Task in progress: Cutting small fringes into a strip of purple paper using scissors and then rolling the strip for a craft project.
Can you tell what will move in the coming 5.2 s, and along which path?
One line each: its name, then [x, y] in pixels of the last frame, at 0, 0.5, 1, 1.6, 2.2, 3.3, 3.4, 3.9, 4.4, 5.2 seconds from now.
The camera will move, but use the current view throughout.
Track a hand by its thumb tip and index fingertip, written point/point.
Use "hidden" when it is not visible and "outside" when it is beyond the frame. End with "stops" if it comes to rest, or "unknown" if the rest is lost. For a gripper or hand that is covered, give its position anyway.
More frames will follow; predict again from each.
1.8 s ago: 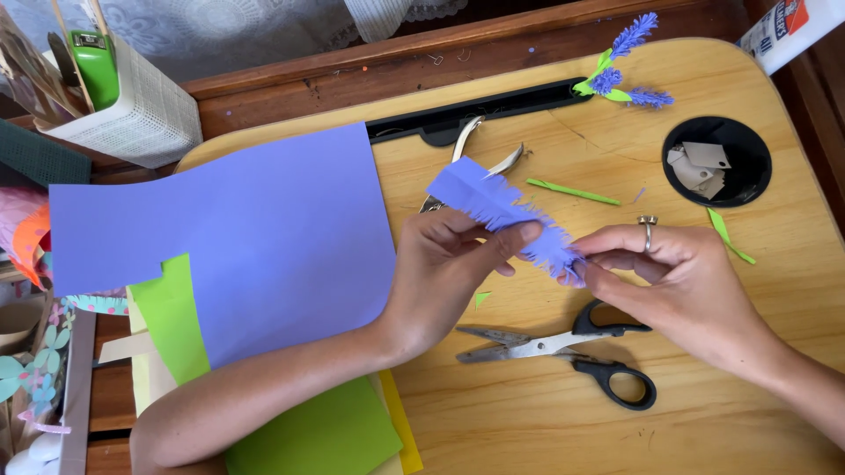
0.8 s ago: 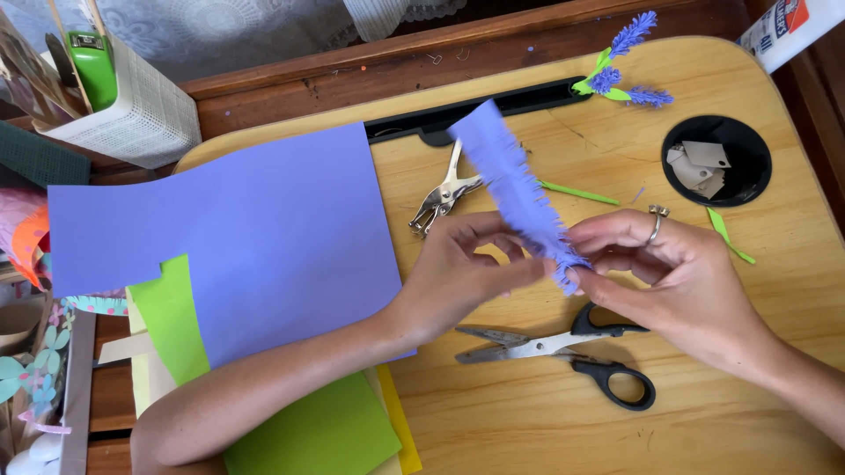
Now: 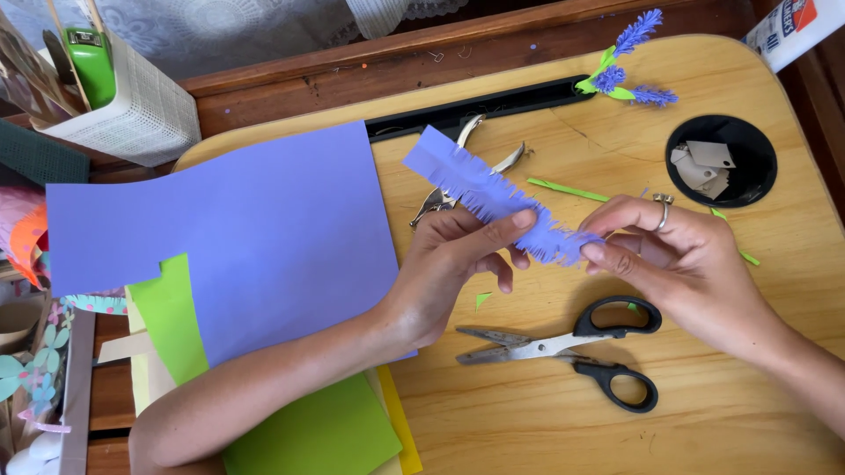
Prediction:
fringed purple paper strip: [496, 201] [499, 200] [510, 229] [527, 246] [527, 247] [533, 247] [527, 270] [555, 263] [583, 204] [508, 257]
left hand: [527, 223]/[540, 234] [522, 220]/[525, 219] [535, 241]/[527, 241] [548, 259]/[538, 256] [545, 256]/[534, 251] [518, 229]/[538, 220] [531, 245]/[547, 243] [556, 282]/[554, 300] [524, 232]/[530, 228] [451, 288]/[459, 252]
right hand: [593, 259]/[588, 244] [606, 264]/[598, 248] [555, 287]/[588, 214] [568, 279]/[579, 240] [579, 279]/[589, 245] [586, 265]/[589, 237] [590, 279]/[582, 221] [601, 250]/[603, 230] [668, 178]/[670, 158] [602, 248]/[599, 231]

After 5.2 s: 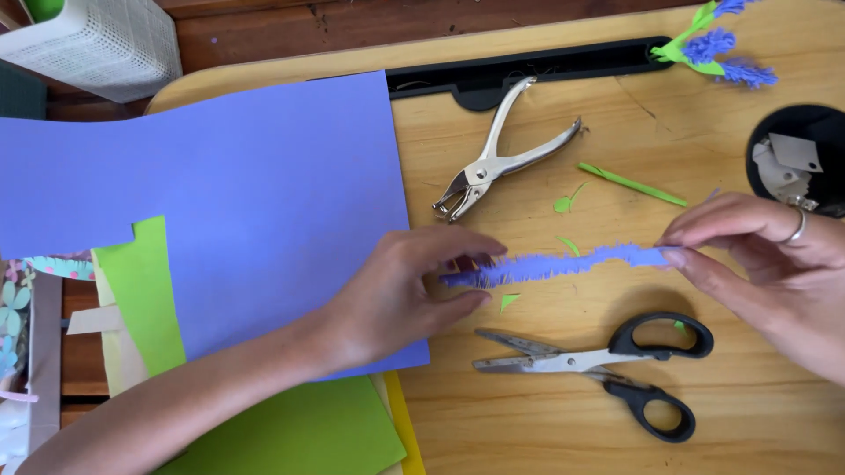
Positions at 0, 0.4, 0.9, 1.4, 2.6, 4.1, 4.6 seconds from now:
fringed purple paper strip: [557, 265] [559, 246] [563, 253] [562, 249] [562, 248] [565, 239] [570, 237]
left hand: [486, 297]/[500, 255] [484, 281]/[493, 226] [479, 271]/[487, 233] [476, 275]/[489, 231] [481, 265]/[490, 232] [473, 252]/[484, 221] [459, 227]/[484, 215]
right hand: [672, 265]/[675, 245] [668, 246]/[671, 218] [682, 248]/[681, 221] [681, 244]/[679, 219] [680, 244]/[676, 220] [683, 233]/[684, 213] [681, 231]/[682, 205]

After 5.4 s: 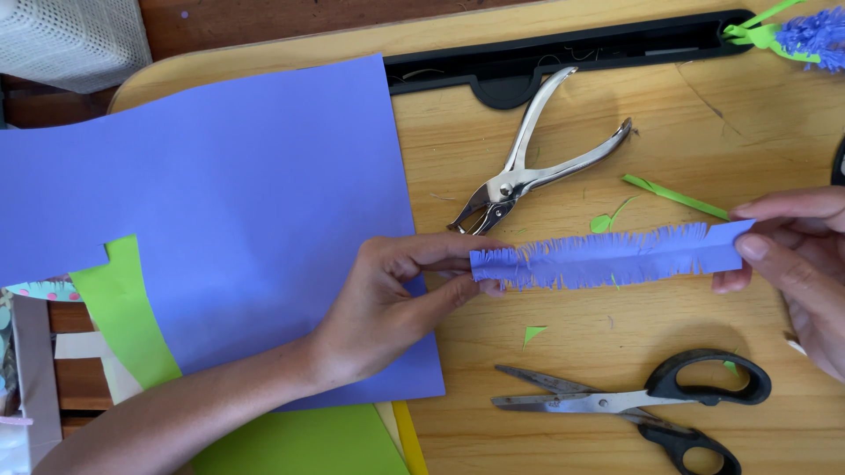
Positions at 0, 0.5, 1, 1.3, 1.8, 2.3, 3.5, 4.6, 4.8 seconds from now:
fringed purple paper strip: [607, 259] [608, 260] [605, 262] [604, 272] [603, 271] [604, 269] [590, 294] [675, 405] [667, 404]
left hand: [483, 278]/[508, 248] [496, 290]/[505, 269] [486, 279]/[506, 283] [492, 287]/[507, 280] [488, 284]/[506, 278] [483, 286]/[504, 274] [506, 292]/[519, 264] [723, 429]/[712, 445] [743, 438]/[716, 447]
right hand: [748, 244]/[746, 209] [745, 246]/[746, 212] [740, 251]/[740, 216] [736, 254]/[738, 222] [736, 254]/[736, 222] [735, 253]/[736, 221] [723, 273]/[732, 236] [778, 447]/[769, 392] [747, 421]/[756, 402]

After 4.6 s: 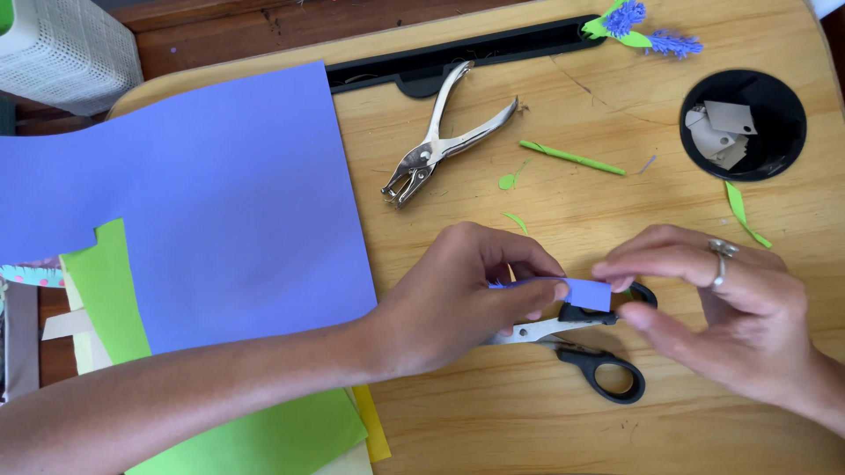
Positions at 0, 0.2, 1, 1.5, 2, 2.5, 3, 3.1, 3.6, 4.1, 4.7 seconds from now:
fringed purple paper strip: [535, 282] [534, 287] [584, 119] [705, 28] [720, 87] [706, 155] [703, 145] [689, 116] [725, 105] [718, 98] [732, 139]
black-handled scissors: [539, 330] [539, 330] [539, 330] [561, 308] [625, 255] [594, 236] [580, 245] [574, 245] [553, 243] [565, 236] [573, 251]
left hand: [566, 291]/[564, 310] [575, 291]/[567, 310] [495, 116]/[471, 104] [492, 87]/[494, 59] [507, 170]/[512, 138] [543, 219]/[541, 197] [545, 219]/[549, 214] [544, 215]/[547, 204] [546, 217]/[544, 204] [539, 210]/[545, 199] [537, 217]/[544, 211]
right hand: [616, 308]/[604, 266] [598, 297]/[599, 278] [611, 373]/[599, 314] [613, 349]/[610, 303] [585, 356]/[561, 266] [543, 322]/[558, 282] [535, 328]/[549, 278] [528, 331]/[548, 280] [525, 342]/[551, 281] [529, 334]/[553, 275] [534, 340]/[533, 260]

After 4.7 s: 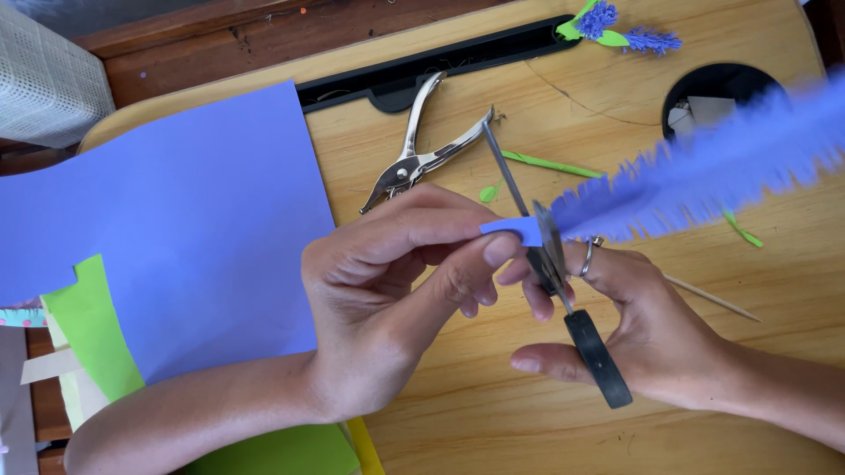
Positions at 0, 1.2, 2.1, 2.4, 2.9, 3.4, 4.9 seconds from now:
fringed purple paper strip: [693, 172] [668, 153] [641, 103] [588, 71] [566, 108] [639, 130] [665, 148]
black-handled scissors: [554, 267] [554, 263] [562, 262] [550, 274] [550, 290] [562, 280] [555, 264]
left hand: [498, 256]/[506, 248] [503, 258]/[510, 245] [463, 224]/[469, 207] [472, 225]/[475, 189] [491, 262]/[490, 251] [518, 316]/[515, 285] [503, 251]/[497, 237]
right hand: [518, 363]/[511, 281] [519, 352]/[540, 308] [533, 365]/[516, 309] [522, 369]/[504, 297] [523, 389]/[501, 311] [535, 372]/[543, 322] [517, 353]/[522, 296]

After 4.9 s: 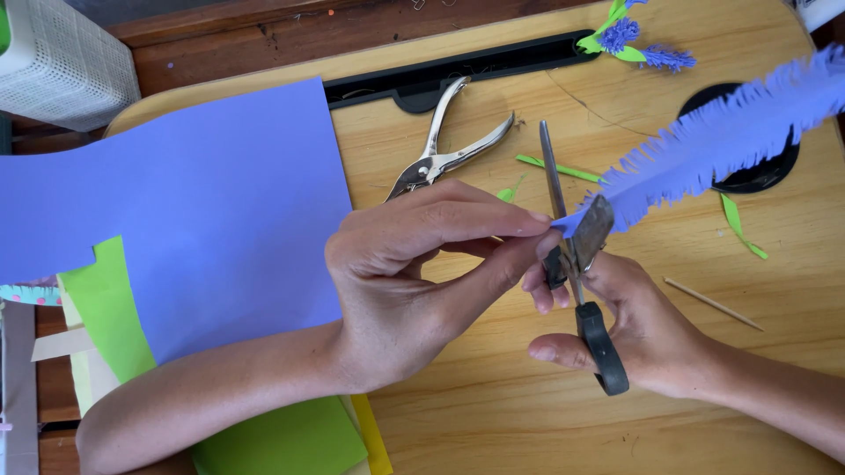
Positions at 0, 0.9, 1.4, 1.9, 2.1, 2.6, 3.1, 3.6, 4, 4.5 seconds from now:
fringed purple paper strip: [700, 148] [668, 139] [642, 117] [638, 119] [644, 119] [636, 120] [641, 125] [634, 125] [640, 132] [644, 143]
left hand: [536, 241]/[535, 226] [554, 250]/[552, 230] [542, 237]/[546, 236] [539, 238]/[546, 241] [537, 241]/[542, 240] [537, 238]/[542, 242] [539, 243]/[544, 247] [544, 238]/[543, 238] [526, 226]/[532, 231] [531, 234]/[536, 233]
right hand: [533, 348]/[538, 293] [527, 336]/[554, 299] [531, 344]/[548, 300] [527, 341]/[552, 300] [530, 345]/[551, 304] [528, 343]/[555, 304] [527, 348]/[552, 305] [530, 341]/[554, 306] [534, 361]/[541, 301] [531, 356]/[548, 309]

